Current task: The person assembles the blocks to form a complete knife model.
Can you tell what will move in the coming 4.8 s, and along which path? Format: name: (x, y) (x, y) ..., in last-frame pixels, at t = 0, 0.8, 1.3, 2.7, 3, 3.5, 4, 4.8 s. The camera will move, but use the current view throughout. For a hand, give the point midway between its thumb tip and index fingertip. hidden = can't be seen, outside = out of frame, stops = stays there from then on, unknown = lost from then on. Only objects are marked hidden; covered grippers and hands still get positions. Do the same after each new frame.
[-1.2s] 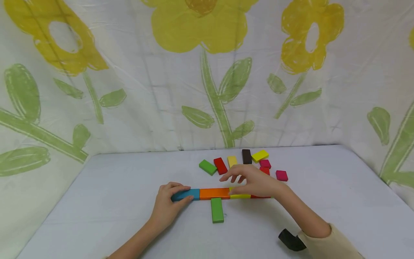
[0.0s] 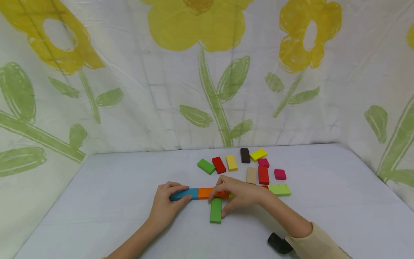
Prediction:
green rectangular block: (216, 210) (216, 211) (217, 211) (219, 204) stops
right hand: (212, 209) (215, 211) (216, 211) (216, 205) (217, 204) (218, 204) (218, 203) (219, 197)

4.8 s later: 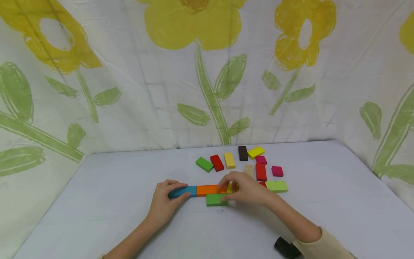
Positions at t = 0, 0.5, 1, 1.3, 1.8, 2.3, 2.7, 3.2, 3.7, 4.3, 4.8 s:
red rectangular block: (261, 172) (261, 172) (261, 172) (261, 172) (261, 172) (260, 172) (264, 173) (264, 174) (265, 170) (253, 170) (235, 182)
right hand: (217, 195) (229, 179) (248, 166) (254, 166) (257, 171) (255, 172) (259, 173) (259, 175) (259, 172) (248, 172) (231, 183)

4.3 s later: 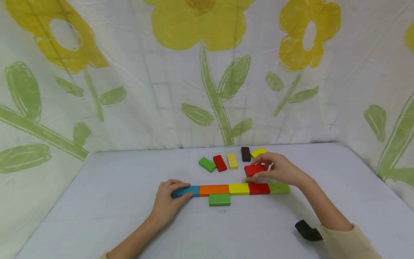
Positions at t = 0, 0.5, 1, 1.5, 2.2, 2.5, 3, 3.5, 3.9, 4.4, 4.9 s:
red rectangular block: (256, 170) (238, 182) (230, 192) (224, 200) (221, 207) stops
right hand: (251, 172) (234, 183) (224, 193) (218, 201) (214, 209) (214, 210) (213, 211) (212, 211) (213, 212) (214, 207) (222, 188)

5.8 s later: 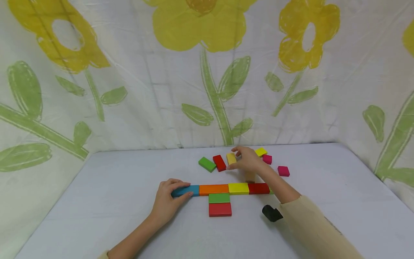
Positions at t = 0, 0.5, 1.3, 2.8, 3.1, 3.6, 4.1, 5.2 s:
pale yellow rectangular block: (232, 160) (233, 159) (232, 158) (228, 176) (227, 191) (223, 210) (222, 218) (221, 222)
right hand: (227, 160) (229, 161) (228, 158) (225, 176) (222, 191) (217, 211) (216, 218) (216, 223)

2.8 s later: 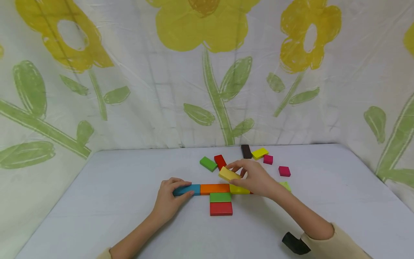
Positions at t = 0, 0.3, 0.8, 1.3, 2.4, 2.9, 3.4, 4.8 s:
pale yellow rectangular block: (230, 176) (228, 191) (225, 209) (223, 217) (222, 221) stops
left hand: (190, 189) (190, 189) (190, 189) (190, 189) (190, 188) (190, 189) (190, 188) (214, 211)
right hand: (226, 176) (223, 190) (218, 210) (217, 218) (217, 222) (217, 220) (217, 220) (231, 194)

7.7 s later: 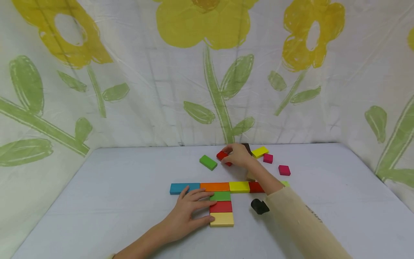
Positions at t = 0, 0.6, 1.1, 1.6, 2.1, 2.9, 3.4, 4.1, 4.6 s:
dark red rectangular block: (224, 158) (226, 156) (231, 165) (237, 176) (241, 186) (242, 195) stops
right hand: (220, 156) (220, 154) (225, 164) (231, 176) (235, 186) (235, 195) (235, 198) (235, 196) (234, 192)

